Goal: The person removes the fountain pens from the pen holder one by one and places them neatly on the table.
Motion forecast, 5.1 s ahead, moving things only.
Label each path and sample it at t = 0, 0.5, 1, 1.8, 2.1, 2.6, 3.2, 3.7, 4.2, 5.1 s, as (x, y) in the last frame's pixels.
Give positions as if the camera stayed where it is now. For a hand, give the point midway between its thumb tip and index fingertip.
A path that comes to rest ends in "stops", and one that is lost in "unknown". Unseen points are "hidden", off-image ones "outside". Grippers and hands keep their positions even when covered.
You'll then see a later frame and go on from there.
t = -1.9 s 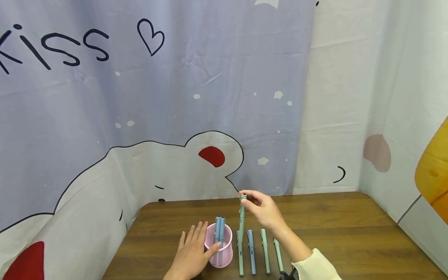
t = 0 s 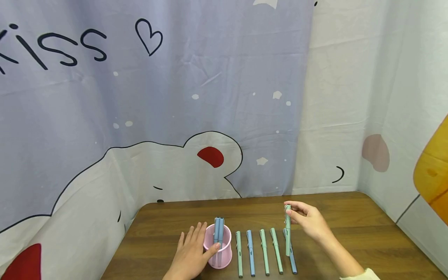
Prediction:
light green fountain pen: (288, 230) (297, 234) (303, 239) (309, 245) (310, 246) (311, 249) (310, 250) (307, 250) stops
right hand: (282, 205) (290, 208) (295, 211) (300, 217) (301, 220) (301, 222) (299, 226) (296, 228) (293, 228) (294, 223)

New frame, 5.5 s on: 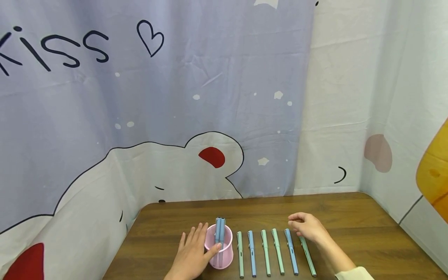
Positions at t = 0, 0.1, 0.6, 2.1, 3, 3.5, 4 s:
right hand: (285, 219) (282, 219) (269, 218) (234, 218) (224, 220) (221, 220) (219, 221)

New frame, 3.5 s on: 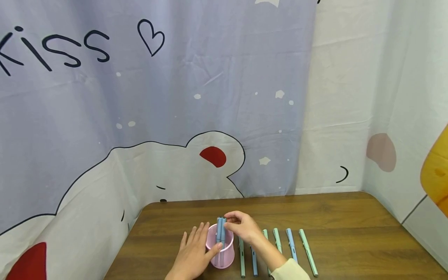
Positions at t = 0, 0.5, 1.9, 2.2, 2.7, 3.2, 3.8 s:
light blue fountain pen: (223, 237) (223, 237) (225, 234) (226, 231) (229, 223) (230, 218) (250, 219)
right hand: (222, 220) (220, 220) (221, 216) (224, 211) (229, 201) (234, 196) (251, 194)

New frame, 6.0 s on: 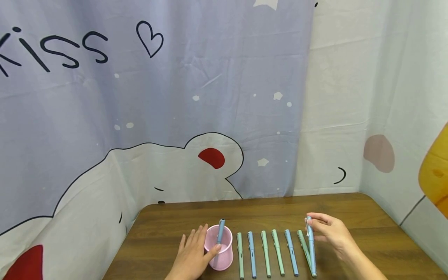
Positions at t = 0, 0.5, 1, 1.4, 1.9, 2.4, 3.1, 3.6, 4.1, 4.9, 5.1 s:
light blue fountain pen: (311, 246) (321, 249) (326, 252) (324, 253) stops
right hand: (303, 216) (310, 221) (313, 225) (311, 228) (309, 229) (307, 228) (306, 230) (306, 229) (297, 217) (269, 215) (264, 215)

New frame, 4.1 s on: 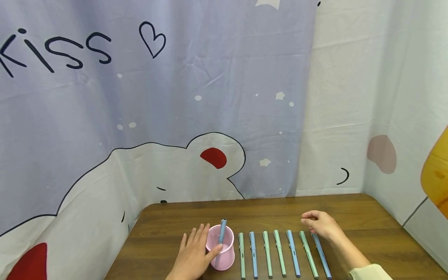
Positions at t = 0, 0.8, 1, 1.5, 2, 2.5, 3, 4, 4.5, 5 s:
right hand: (299, 218) (271, 215) (265, 215) (253, 216) (244, 216) (237, 218) (229, 219) (221, 220) stops

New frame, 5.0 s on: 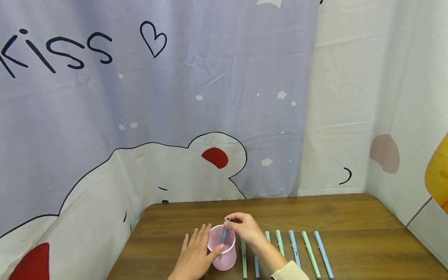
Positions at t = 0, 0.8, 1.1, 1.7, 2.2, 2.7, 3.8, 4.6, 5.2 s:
light blue fountain pen: (224, 236) (229, 223) (235, 217) (256, 220) (273, 228) (286, 233) (313, 243) (329, 249) (335, 253)
right hand: (222, 220) (231, 201) (240, 196) (258, 197) (271, 202) (281, 207) (305, 215) (318, 219) (323, 224)

